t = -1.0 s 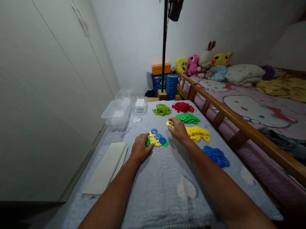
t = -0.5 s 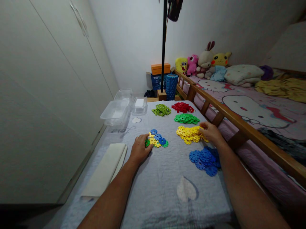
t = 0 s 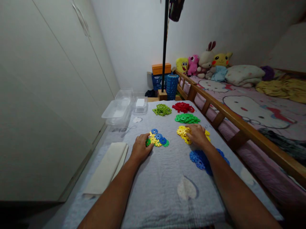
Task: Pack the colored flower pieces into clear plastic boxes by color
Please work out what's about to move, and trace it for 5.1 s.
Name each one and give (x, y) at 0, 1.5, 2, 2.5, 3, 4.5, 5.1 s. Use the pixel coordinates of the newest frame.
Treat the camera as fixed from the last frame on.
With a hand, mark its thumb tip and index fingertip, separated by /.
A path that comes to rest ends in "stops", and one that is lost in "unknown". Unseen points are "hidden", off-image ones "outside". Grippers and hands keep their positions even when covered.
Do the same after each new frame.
blue flower piece: (163, 141) (167, 130) (193, 120) (215, 149) hidden hidden hidden
left hand: (152, 144)/(151, 135) (148, 139)/(146, 134) stops
right hand: (187, 133)/(185, 127) (168, 134)/(167, 131) (191, 122)/(191, 118) (215, 152)/(211, 145) (218, 155)/(214, 147) (199, 148)/(195, 149) (180, 147)/(178, 145)

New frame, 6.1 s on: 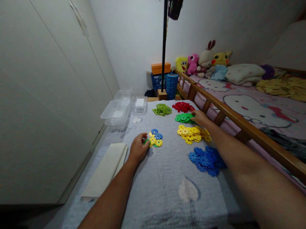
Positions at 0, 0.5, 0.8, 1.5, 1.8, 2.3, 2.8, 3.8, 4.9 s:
blue flower piece: (154, 132) (154, 132) (154, 132) (156, 130) (179, 134) (208, 152) hidden hidden hidden
right hand: (191, 119)/(189, 117) (192, 114)/(189, 112) (166, 128)/(163, 126) (156, 133)/(156, 128) (180, 137)/(176, 132) (204, 158)/(199, 151) (196, 156)/(190, 148) (180, 142)/(174, 142) (194, 154)/(187, 150)

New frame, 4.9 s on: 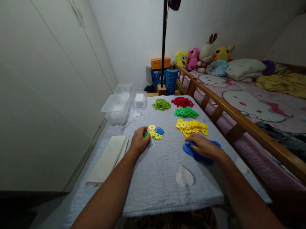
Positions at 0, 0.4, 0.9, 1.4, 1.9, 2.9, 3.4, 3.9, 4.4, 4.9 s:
blue flower piece: (160, 131) (160, 131) (160, 131) (162, 131) (196, 144) hidden hidden hidden hidden hidden
blue flower piece: (158, 130) (158, 130) (158, 130) (158, 130) (158, 130) (158, 130) (178, 130) (199, 147) hidden hidden
right hand: (191, 146)/(185, 142) (191, 146)/(186, 147) (170, 138)/(166, 136) (165, 134)/(163, 129) (196, 149)/(191, 144) (159, 132)/(155, 130) (180, 134)/(175, 127) (200, 152)/(195, 145) (171, 141)/(168, 135) (160, 140)/(159, 136)

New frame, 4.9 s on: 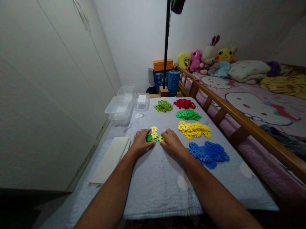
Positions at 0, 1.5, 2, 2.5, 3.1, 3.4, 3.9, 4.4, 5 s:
yellow flower piece: (162, 139) (180, 127) hidden hidden hidden hidden hidden hidden hidden
yellow flower piece: (154, 135) (154, 135) (154, 135) (164, 130) (190, 126) hidden hidden hidden hidden
yellow flower piece: hidden hidden hidden (154, 136) (154, 136) (154, 136) (154, 136) (156, 138) (190, 126)
left hand: (154, 142)/(152, 131) (153, 141)/(152, 133) (151, 140)/(152, 135) (152, 141)/(152, 135) (152, 141)/(152, 134) (152, 141)/(152, 134) (151, 140)/(151, 133) (147, 136)/(147, 131) (147, 140)/(150, 134)
right hand: (162, 141)/(161, 137) (178, 129)/(176, 124) (156, 140)/(152, 133) (166, 134)/(163, 129) (190, 127)/(189, 123) (172, 132)/(169, 128) (157, 140)/(154, 138) (155, 142)/(153, 134) (188, 126)/(187, 122)

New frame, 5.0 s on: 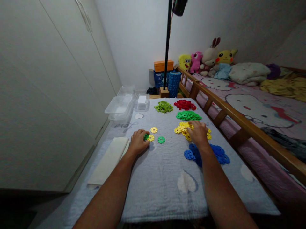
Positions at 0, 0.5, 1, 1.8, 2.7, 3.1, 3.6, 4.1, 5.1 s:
yellow flower piece: (151, 138) (151, 138) (155, 137) (159, 134) hidden hidden hidden hidden hidden
yellow flower piece: (154, 130) (154, 130) (154, 130) (154, 130) (154, 130) (154, 130) (153, 129) (170, 127) hidden
right hand: (188, 127)/(187, 123) (190, 126)/(189, 122) (161, 143)/(158, 137) (161, 137)/(158, 132) (166, 139)/(164, 134) (162, 144)/(159, 140) (154, 133)/(153, 128) (170, 130)/(168, 124) (163, 146)/(161, 140)

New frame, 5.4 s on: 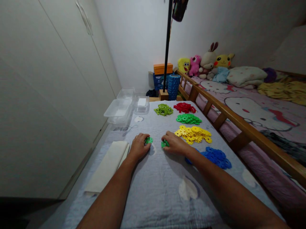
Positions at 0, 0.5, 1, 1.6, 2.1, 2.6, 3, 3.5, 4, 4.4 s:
green flower piece: (164, 144) (191, 116) hidden hidden hidden hidden hidden hidden hidden hidden
green flower piece: (149, 141) (149, 141) (149, 141) (149, 140) (184, 115) hidden hidden hidden hidden hidden
left hand: (149, 143)/(151, 138) (149, 143)/(150, 137) (149, 143)/(150, 136) (142, 137)/(144, 131) (145, 139)/(146, 133) (146, 139)/(146, 134) (146, 140)/(147, 135) (146, 139)/(148, 135) (146, 139)/(149, 136) (147, 141)/(150, 137)
right hand: (166, 146)/(163, 142) (191, 117)/(190, 116) (189, 113)/(189, 112) (149, 145)/(149, 139) (182, 119)/(179, 115) (190, 115)/(188, 112) (168, 143)/(164, 137) (156, 158)/(156, 154) (157, 156)/(156, 153) (157, 156)/(156, 153)

